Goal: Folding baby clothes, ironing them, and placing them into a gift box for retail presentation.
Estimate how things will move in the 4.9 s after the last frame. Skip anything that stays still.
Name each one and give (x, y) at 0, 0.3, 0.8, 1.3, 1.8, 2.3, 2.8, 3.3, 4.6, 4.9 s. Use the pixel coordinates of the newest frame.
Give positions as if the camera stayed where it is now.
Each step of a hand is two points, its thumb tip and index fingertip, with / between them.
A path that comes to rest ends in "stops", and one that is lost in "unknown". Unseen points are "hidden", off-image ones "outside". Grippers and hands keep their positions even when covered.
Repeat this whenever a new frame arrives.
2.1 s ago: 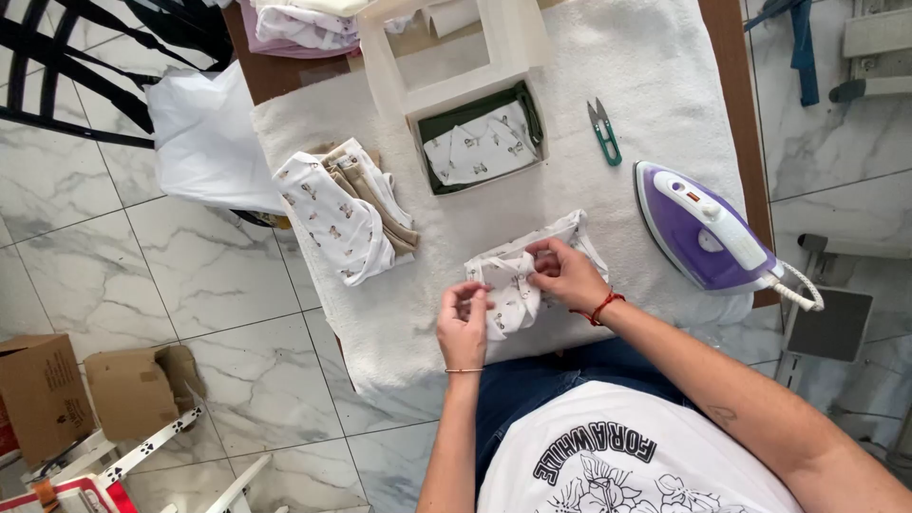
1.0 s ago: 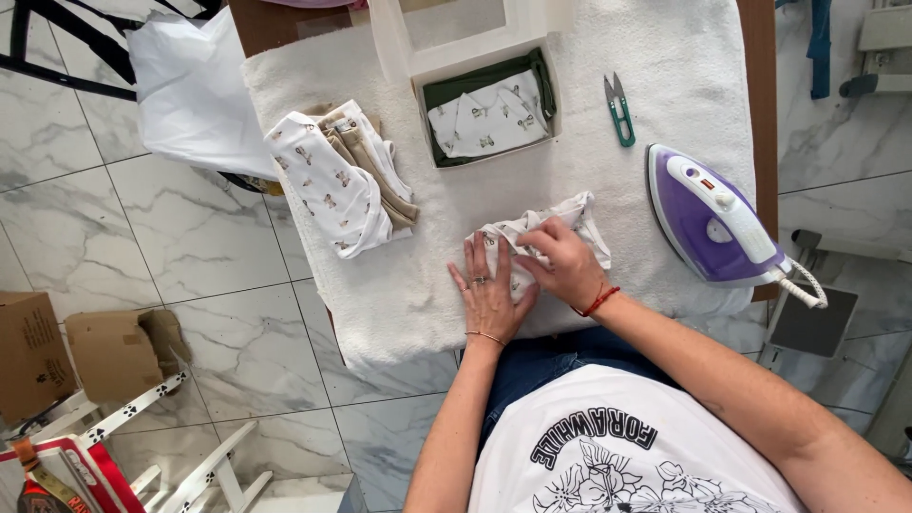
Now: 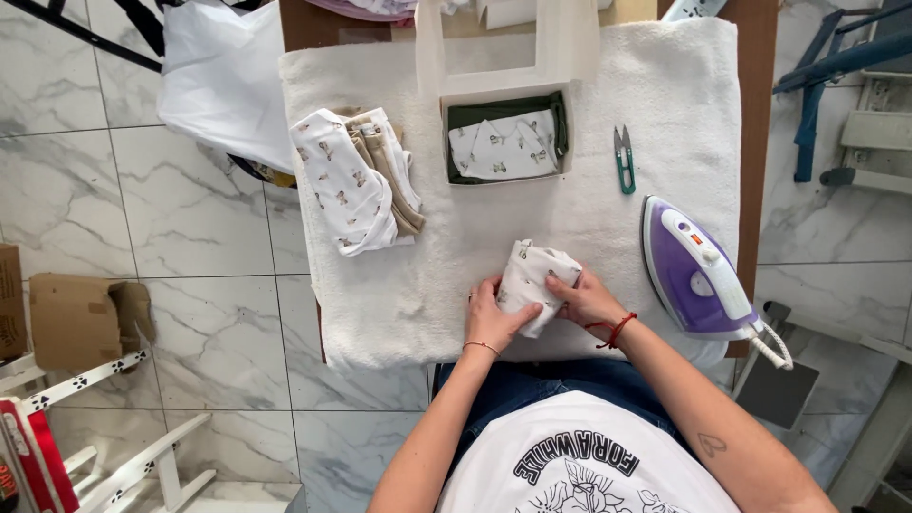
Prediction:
white printed baby bodysuit, folded small: (539, 285) (513, 255) (503, 272) (496, 268) (504, 265) (515, 227) (498, 131) (488, 126) (495, 143) (479, 139)
left hand: (539, 309)/(503, 279) (509, 276)/(511, 273) (475, 277)/(461, 272) (451, 263)/(451, 268) (461, 252)/(456, 261) (479, 224)/(463, 231) (473, 138)/(475, 128) (468, 157)/(457, 134) (458, 212)/(436, 144) (441, 165)/(428, 155)
right hand: (539, 278)/(541, 262) (554, 265)/(556, 248) (557, 271)/(546, 265) (534, 253)/(538, 261) (542, 252)/(548, 259) (538, 209)/(549, 213) (521, 121)/(537, 120) (514, 149)/(511, 117) (569, 180)/(582, 130) (552, 165)/(558, 156)

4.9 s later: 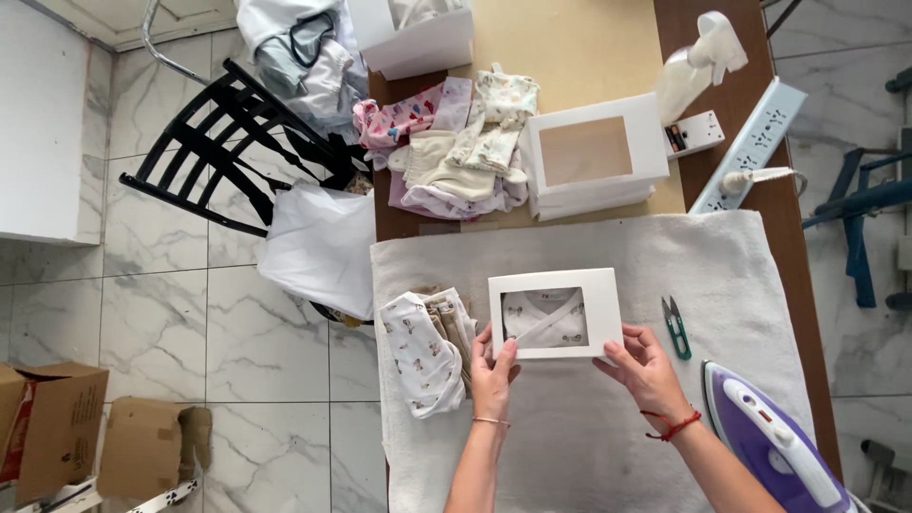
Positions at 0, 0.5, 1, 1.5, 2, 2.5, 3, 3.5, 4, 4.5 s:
white printed baby bodysuit, folded small: (543, 319) outside outside hidden hidden hidden hidden hidden hidden hidden
white gift box with window lid: (554, 313) (414, 1) outside outside hidden hidden hidden hidden hidden hidden
white gift box with window lid: (596, 150) (596, 150) (596, 150) (580, 163) (575, 453) (556, 451) (552, 431) (528, 410) (594, 314) (582, 265)
left hand: (510, 342)/(497, 327) (506, 367)/(485, 336) (515, 386)/(502, 358) (543, 437)/(547, 392) (518, 509)/(494, 421) (487, 503)/(475, 431) (442, 479)/(495, 440) (474, 431)/(503, 411) (508, 403)/(513, 394) (409, 361)/(393, 359)
right hand: (611, 345)/(615, 334) (463, 12)/(475, 23) outside (573, 224)/(556, 115) (613, 488)/(582, 459) (670, 505)/(639, 428) (670, 493)/(641, 434) (638, 446)/(596, 474) (673, 293)/(669, 267) (598, 246)/(614, 201)

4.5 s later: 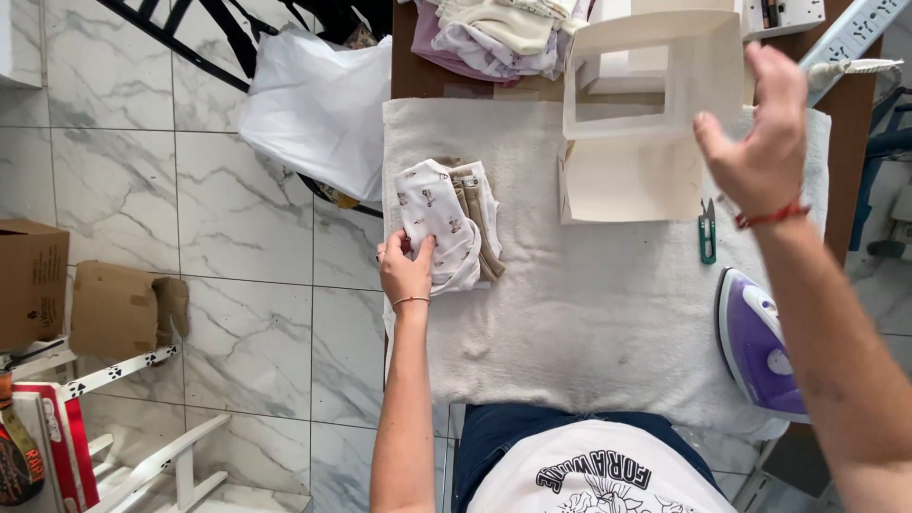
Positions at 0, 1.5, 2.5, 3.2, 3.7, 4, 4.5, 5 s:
folded tan baby pants: (479, 225) (479, 225) (567, 307) (643, 225) (634, 170) (625, 171) stops
tan baby hat with ears: hidden (558, 305) (490, 281) (480, 275) stops
white long-sleeved bodysuit with brown print: (436, 228) (493, 303) (546, 314) stops
left hand: (431, 239)/(412, 235) (466, 327)/(456, 287) (474, 332)/(448, 309) (619, 246)/(606, 206) (583, 185)/(592, 148) (573, 183)/(590, 155) (578, 176)/(583, 168) (595, 177)/(594, 181)
right hand: (701, 111)/(749, 46) (615, 323)/(641, 290) (590, 359)/(597, 359) (691, 239)/(689, 226) (662, 170)/(668, 171) (652, 188)/(675, 174) (628, 200)/(627, 203) (653, 206)/(652, 205)

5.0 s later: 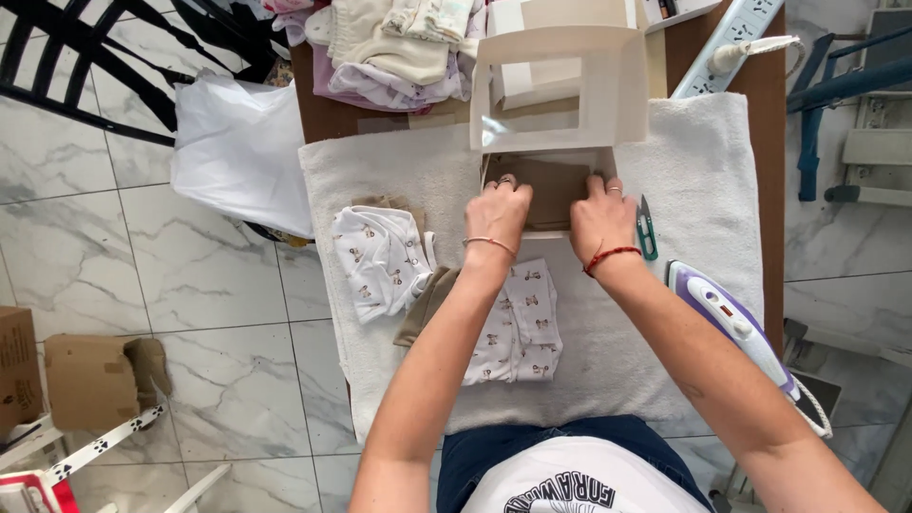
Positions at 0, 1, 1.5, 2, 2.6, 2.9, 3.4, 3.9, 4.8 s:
tan baby hat with ears: (426, 305) (442, 304) (461, 322) (523, 325) (549, 352) (616, 379) (648, 374) (659, 397) (659, 397)
purple and white iron: (731, 328) (731, 328) (731, 328) (731, 328) (731, 328) (731, 328) (731, 328) (720, 333) (664, 351)
left hand: (520, 198)/(520, 202) (439, 342)/(422, 327) (422, 365)/(421, 361) (491, 381)/(476, 360) (520, 371)/(502, 358) (554, 358)/(546, 342) (577, 398)/(580, 388) (540, 393)/(549, 379) (567, 397)/(552, 395)
right hand: (584, 217)/(583, 216) (480, 306)/(484, 278) (517, 308)/(510, 295) (570, 361)/(568, 337) (595, 375)/(597, 353) (661, 373)/(668, 355) (691, 411)/(682, 403) (731, 348)/(757, 322) (661, 379)/(664, 341)

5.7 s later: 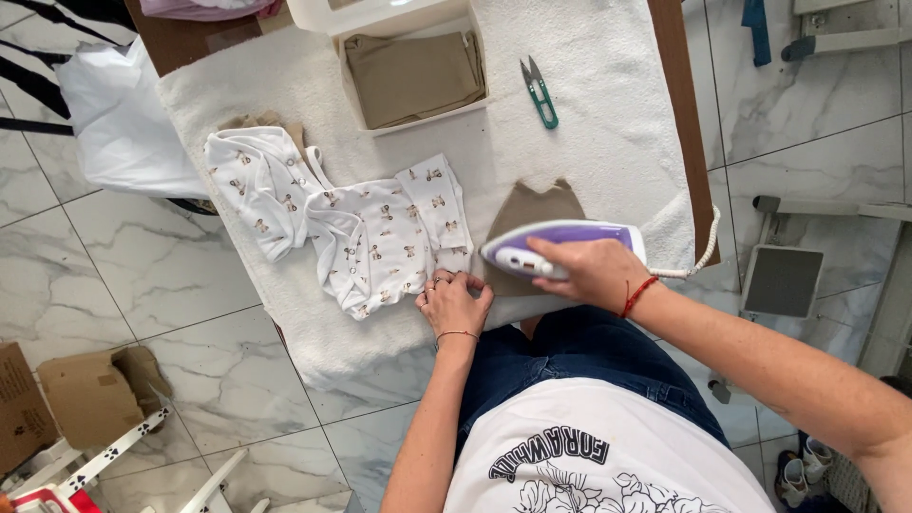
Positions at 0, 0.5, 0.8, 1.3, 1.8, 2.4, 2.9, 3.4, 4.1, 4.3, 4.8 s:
tan baby hat with ears: (533, 228) (533, 228) (533, 228) (525, 237) (410, 94) (402, 66) (419, 85) stops
white long-sleeved bodysuit with brown print: (388, 235) (388, 235) (388, 235) (388, 235) (388, 235) (388, 235) (388, 235) (388, 239) (410, 245) (462, 283) (450, 285)
purple and white iron: (560, 251) (611, 223) (646, 201) (661, 196) stops
left hand: (487, 289)/(477, 290) (490, 291)/(478, 291) (503, 260)/(483, 239) (505, 256)/(492, 248) (373, 138)/(360, 114) (350, 96)/(353, 91) (327, 251)/(320, 255) (371, 308)/(365, 292) (354, 308)/(354, 304) (394, 325)/(386, 336) (391, 298)/(391, 302)
right hand: (538, 282)/(527, 245) (599, 238)/(599, 195) (637, 194)/(660, 156) (557, 249)/(570, 246) (477, 106)/(465, 85) (437, 60)/(442, 63) (440, 218)/(455, 209) (450, 248)/(459, 223) (491, 241)/(496, 207) (537, 250)/(526, 238) (546, 231)/(545, 207)

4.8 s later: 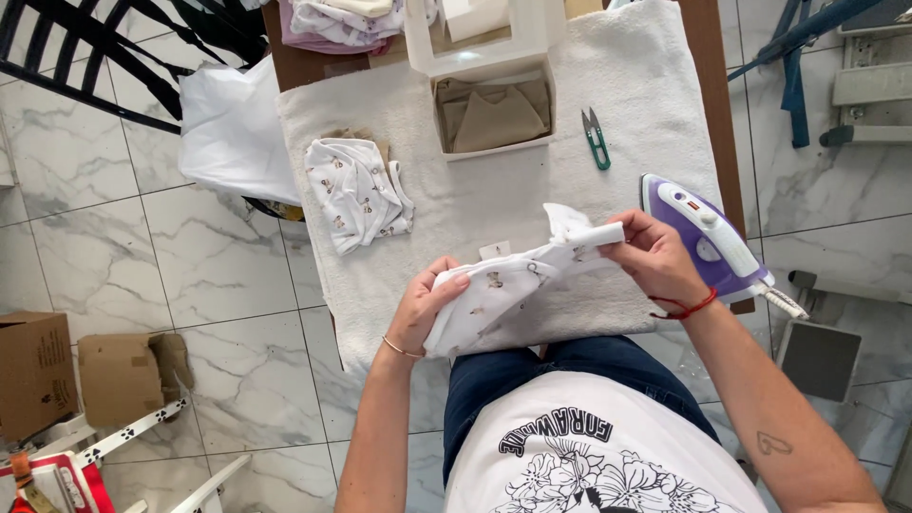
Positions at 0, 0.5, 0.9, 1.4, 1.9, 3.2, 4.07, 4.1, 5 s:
white long-sleeved bodysuit with brown print: (510, 282) (524, 197) (520, 257) (509, 265) (509, 265) (509, 265) (519, 260) (516, 260) (511, 243)
purple and white iron: (704, 239) (704, 239) (704, 239) (704, 239) (653, 246) (532, 249) (710, 238) stops
left hand: (468, 277)/(465, 283) (439, 247)/(443, 270) (489, 317)/(465, 305) (444, 254)/(415, 239) (439, 247)/(412, 239) (440, 316)/(419, 303) (498, 325)/(488, 317) (496, 325)/(488, 317) (524, 251)/(538, 259)
right hand: (602, 244)/(603, 224) (661, 213)/(647, 222) (594, 305)/(590, 297) (658, 283)/(654, 305) (641, 255)/(651, 214) (513, 266)/(505, 230) (620, 285)/(629, 254) (603, 302)/(603, 272) (537, 280)/(533, 239)

